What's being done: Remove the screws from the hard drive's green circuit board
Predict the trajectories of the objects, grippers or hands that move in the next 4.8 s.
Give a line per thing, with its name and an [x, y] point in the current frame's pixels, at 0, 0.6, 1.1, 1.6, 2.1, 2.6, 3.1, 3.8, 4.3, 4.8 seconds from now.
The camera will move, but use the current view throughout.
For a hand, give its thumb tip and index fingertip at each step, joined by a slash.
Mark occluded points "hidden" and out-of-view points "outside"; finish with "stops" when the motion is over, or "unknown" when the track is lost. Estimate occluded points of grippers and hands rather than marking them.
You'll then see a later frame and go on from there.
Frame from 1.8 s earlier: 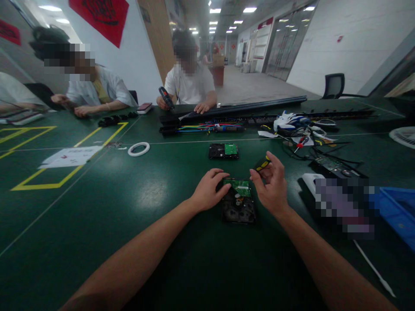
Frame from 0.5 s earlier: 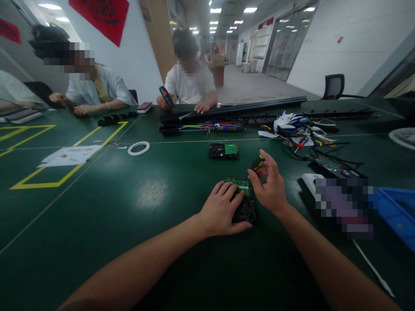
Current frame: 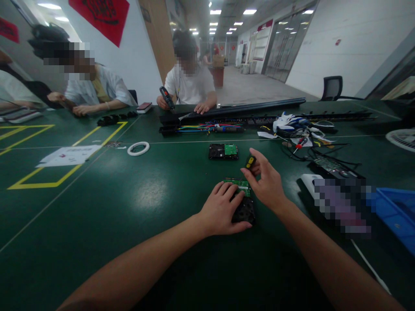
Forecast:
black and yellow screwdriver: [250, 165] [252, 164] [253, 162] [253, 158] [251, 159] [246, 158] [249, 157] [248, 158] [250, 158] [246, 155]
left hand: [254, 229]/[248, 194] [250, 228]/[247, 194] [250, 227]/[247, 194] [249, 227]/[247, 194] [249, 227]/[247, 193] [250, 225]/[247, 192] [250, 225]/[247, 192] [250, 225]/[247, 192] [249, 221]/[246, 189] [245, 215]/[244, 185]
right hand: [246, 170]/[251, 148] [251, 167]/[253, 149] [251, 166]/[255, 150] [251, 160]/[252, 147] [252, 157]/[250, 149] [248, 158]/[244, 151] [244, 155]/[246, 150] [248, 151]/[248, 149] [252, 153]/[251, 148] [251, 153]/[246, 149]

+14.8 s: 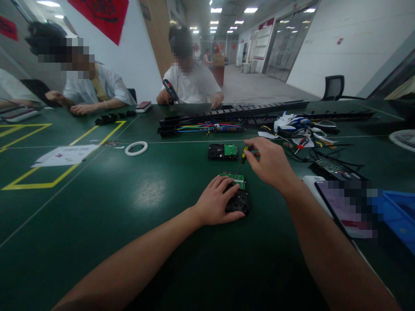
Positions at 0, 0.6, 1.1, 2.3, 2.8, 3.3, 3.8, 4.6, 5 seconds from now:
right hand: [248, 151]/[243, 144] [245, 152]/[242, 146] [243, 152]/[243, 149] [241, 158]/[236, 142] [241, 159]/[235, 144] [243, 160]/[235, 142] [241, 158]/[235, 142] [237, 156]/[232, 143] [242, 146]/[234, 146]

